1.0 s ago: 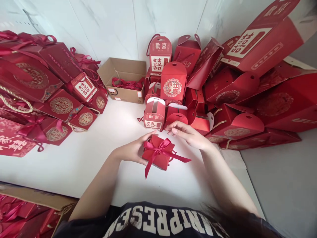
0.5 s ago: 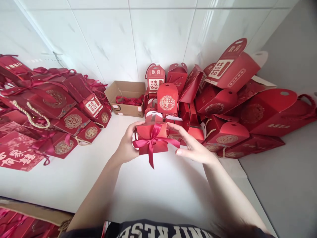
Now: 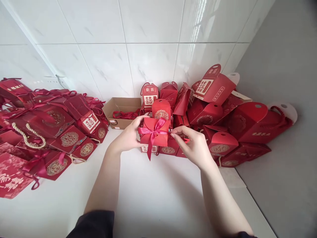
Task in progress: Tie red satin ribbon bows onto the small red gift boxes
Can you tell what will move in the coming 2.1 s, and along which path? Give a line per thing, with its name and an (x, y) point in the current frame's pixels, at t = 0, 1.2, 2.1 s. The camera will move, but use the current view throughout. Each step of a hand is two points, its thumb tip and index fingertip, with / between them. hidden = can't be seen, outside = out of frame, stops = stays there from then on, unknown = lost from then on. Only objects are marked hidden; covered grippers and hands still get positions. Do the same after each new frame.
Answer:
left hand: (151, 144)/(150, 117) (154, 144)/(155, 121) (155, 146)/(155, 116)
right hand: (174, 135)/(172, 135) (169, 137)/(168, 134) (178, 129)/(182, 136)

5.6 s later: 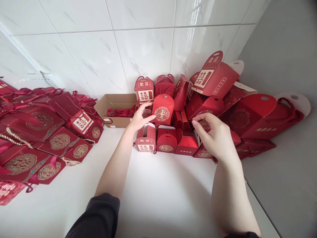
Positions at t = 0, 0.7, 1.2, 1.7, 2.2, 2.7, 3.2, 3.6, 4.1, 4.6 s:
small red gift box with round gold emblem: (163, 110) (171, 128) (160, 162) (155, 160) (158, 160) (155, 158) (155, 161) (152, 161) stops
left hand: (155, 116)/(153, 104) (152, 130)/(156, 135) (156, 176)/(158, 180) (153, 169)/(151, 180) (150, 176)/(152, 170) (148, 171)/(143, 180) (144, 184)/(145, 175) (140, 180)/(143, 170) (145, 177)/(152, 169) (132, 111)/(130, 109)
right hand: (195, 123)/(194, 123) (187, 131)/(191, 116) (163, 172)/(160, 152) (159, 160)/(160, 143) (165, 153)/(160, 144) (173, 155)/(157, 144) (173, 161)/(157, 149) (162, 158)/(155, 149) (153, 160)/(151, 154) (160, 154)/(157, 151)

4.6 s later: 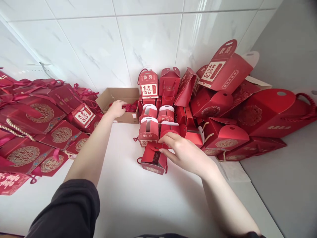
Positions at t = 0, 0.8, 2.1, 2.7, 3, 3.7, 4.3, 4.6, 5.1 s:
red satin ribbon: hidden (115, 77) (153, 148) (151, 148) (152, 148) stops
brown cardboard box of ribbons: (120, 104) (120, 104) (114, 107) (111, 109) (111, 111) (110, 112) (114, 107) (118, 105) (119, 106)
left hand: (134, 105)/(133, 104) (111, 62)/(111, 67) (120, 122)/(123, 121) (121, 125)/(123, 126) (120, 127)/(124, 126) (118, 128)/(115, 116) (119, 123)/(120, 120) (123, 120)/(120, 111) (127, 115)/(129, 112)
right hand: (164, 150)/(160, 146) (169, 146)/(166, 147) (162, 152)/(174, 162) (158, 151)/(170, 162) (159, 151)/(170, 162) (158, 149)/(170, 159) stops

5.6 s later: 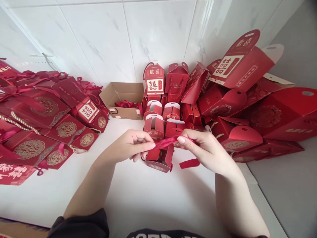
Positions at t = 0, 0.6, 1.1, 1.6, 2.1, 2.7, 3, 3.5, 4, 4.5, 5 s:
red satin ribbon: (167, 142) (167, 159) (165, 165) (173, 179) (170, 185) (165, 189) (163, 179) (177, 174) (178, 162) (178, 156) (180, 194)
left hand: (156, 144)/(151, 151) (162, 156)/(160, 160) (163, 171)/(159, 173) (150, 178)/(154, 175) (171, 195)/(169, 195) outside/(123, 205) (138, 222)/(158, 187) (175, 193)/(172, 188) (177, 163)/(172, 172) (154, 159)/(144, 164) (143, 175)/(138, 179)

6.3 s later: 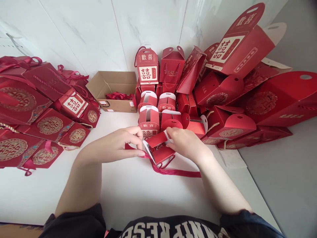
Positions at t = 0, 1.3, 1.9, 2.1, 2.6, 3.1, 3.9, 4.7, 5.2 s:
red satin ribbon: (176, 173) (190, 167) (177, 162) (183, 158) (183, 159) (180, 157) (182, 158) (180, 156) (172, 155)
left hand: (144, 156)/(137, 160) (151, 157)/(149, 161) (160, 151)/(157, 151) (156, 146)/(156, 147) (162, 145)/(160, 146) (161, 143)/(164, 141) (165, 141)/(165, 143) (164, 142)/(162, 144) (150, 134)/(150, 138)
right hand: (170, 143)/(171, 139) (227, 198)/(226, 178) (160, 151)/(162, 152) (174, 145)/(181, 151) (179, 141)/(189, 150) (174, 140)/(183, 146) (176, 142)/(185, 145) (173, 141)/(181, 145) (161, 134)/(155, 133)

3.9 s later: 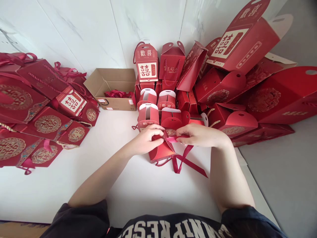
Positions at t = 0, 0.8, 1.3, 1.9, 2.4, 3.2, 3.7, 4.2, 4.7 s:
small red gift box with round gold emblem: (161, 148) (160, 148) (160, 147) (158, 148) (156, 148) (158, 148) (156, 147) (153, 147) (153, 147)
red satin ribbon: (182, 156) (180, 155) (172, 154) (170, 150) (170, 151) (170, 153) (152, 139) (145, 138) (135, 138)
left hand: (164, 140)/(164, 142) (163, 140)/(162, 143) (149, 132)/(149, 137) (149, 145)/(146, 142) (147, 144)/(149, 137) (148, 134)/(144, 139) (113, 111)/(110, 115) (80, 107)/(84, 110) (69, 115)/(67, 98)
right hand: (176, 140)/(185, 144) (173, 140)/(181, 144) (161, 132)/(155, 132) (163, 136)/(167, 140) (158, 138)/(161, 142) (155, 138)/(161, 142) (165, 134)/(166, 137) (172, 147)/(171, 149) (168, 157)/(173, 154)

